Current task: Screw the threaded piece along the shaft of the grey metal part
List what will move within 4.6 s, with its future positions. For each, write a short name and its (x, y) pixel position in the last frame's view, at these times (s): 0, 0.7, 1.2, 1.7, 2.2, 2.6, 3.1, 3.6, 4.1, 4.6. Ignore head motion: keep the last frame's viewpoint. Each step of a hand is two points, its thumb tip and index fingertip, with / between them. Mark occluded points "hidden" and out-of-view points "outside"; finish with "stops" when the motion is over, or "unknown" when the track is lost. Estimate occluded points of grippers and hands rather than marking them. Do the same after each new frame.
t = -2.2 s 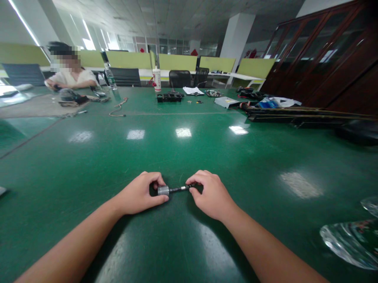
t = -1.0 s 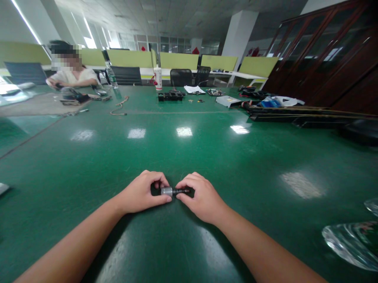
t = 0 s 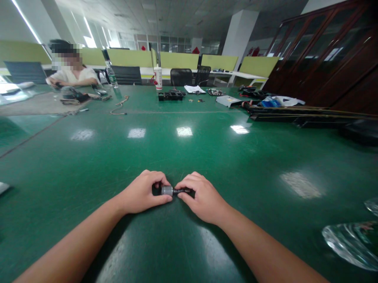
black threaded piece: (182, 191) (184, 190) (186, 188) (189, 186) (195, 183) (185, 188) (184, 191) stops
right hand: (180, 194)/(175, 192) (183, 193)/(177, 192) (185, 191)/(180, 188) (187, 189)/(182, 188) (194, 185)/(188, 183) (183, 193)/(177, 185) (179, 194)/(174, 191) (179, 196)/(175, 192) (181, 195)/(176, 193) (179, 196)/(178, 194)

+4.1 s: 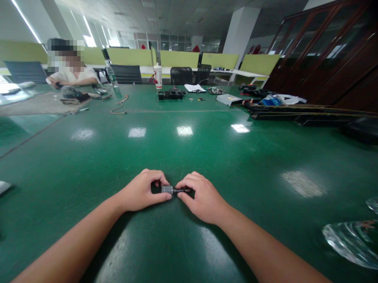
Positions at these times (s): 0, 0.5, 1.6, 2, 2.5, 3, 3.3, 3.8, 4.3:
black threaded piece: (184, 190) (184, 191) (187, 187) (188, 187) (190, 186) (194, 182) (194, 182) (183, 190) (184, 188)
right hand: (181, 194)/(176, 192) (178, 195)/(178, 192) (183, 190)/(179, 188) (183, 189)/(179, 187) (184, 189)/(181, 187) (190, 183)/(186, 182) (190, 184)/(186, 183) (180, 194)/(173, 186) (180, 191)/(175, 187)

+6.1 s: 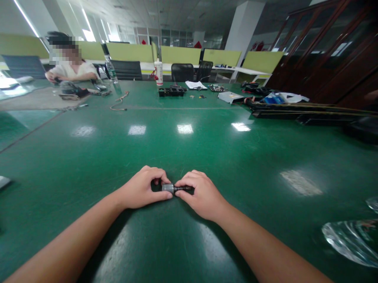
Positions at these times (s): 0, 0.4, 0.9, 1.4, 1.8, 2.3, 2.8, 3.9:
black threaded piece: (184, 188) (184, 189) (186, 187) (188, 186) (190, 186) (195, 184) (185, 186) (182, 187)
right hand: (176, 192)/(174, 190) (179, 193)/(176, 190) (181, 191)/(178, 188) (184, 190)/(180, 188) (186, 189)/(183, 188) (193, 187)/(190, 186) (180, 191)/(176, 186) (175, 190)/(172, 187)

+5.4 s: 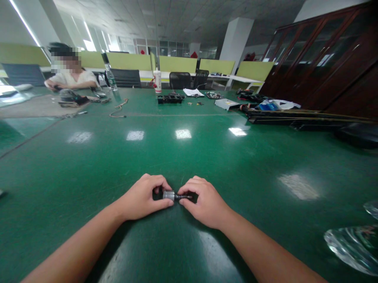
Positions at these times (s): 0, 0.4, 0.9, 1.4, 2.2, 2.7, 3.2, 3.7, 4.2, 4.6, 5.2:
black threaded piece: (186, 197) (186, 193) (189, 192) (196, 188) (185, 194) (185, 196) (185, 197) (186, 197) (186, 196) (187, 194) (189, 191)
right hand: (183, 201)/(179, 198) (185, 197)/(179, 194) (187, 195)/(181, 193) (194, 191)/(190, 189) (183, 199)/(176, 192) (180, 201)/(174, 197) (178, 203)/(176, 198) (179, 200)/(178, 198) (183, 199)/(180, 198) (185, 197)/(181, 195) (188, 194)/(184, 192)

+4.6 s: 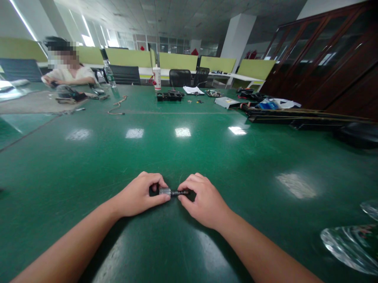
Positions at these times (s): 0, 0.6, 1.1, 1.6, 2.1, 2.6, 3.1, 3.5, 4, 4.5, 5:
black threaded piece: (184, 193) (187, 189) (194, 185) (190, 186) (184, 193) stops
right hand: (182, 195)/(178, 194) (185, 192)/(182, 191) (192, 187)/(187, 186) (186, 189)/(180, 185) (177, 198)/(172, 182) (180, 199)/(173, 194) (179, 196)/(174, 193) (176, 198)/(171, 194) (178, 198)/(173, 196) (178, 200)/(175, 197) (179, 198)/(177, 196)

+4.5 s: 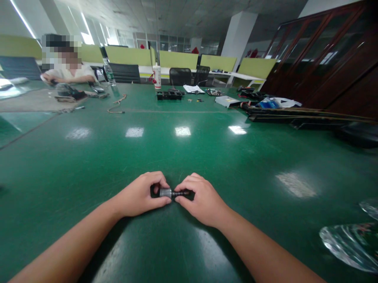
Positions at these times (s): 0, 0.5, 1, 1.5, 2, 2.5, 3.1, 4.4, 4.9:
black threaded piece: (182, 193) (183, 192) (184, 191) (185, 189) (188, 188) (194, 185) (182, 191) (181, 193) (182, 194)
right hand: (178, 198)/(175, 195) (179, 197)/(177, 194) (181, 195)/(178, 193) (182, 193)/(179, 190) (185, 192)/(182, 190) (191, 188)/(188, 186) (181, 196)/(173, 188) (175, 197)/(172, 194) (177, 199)/(174, 196)

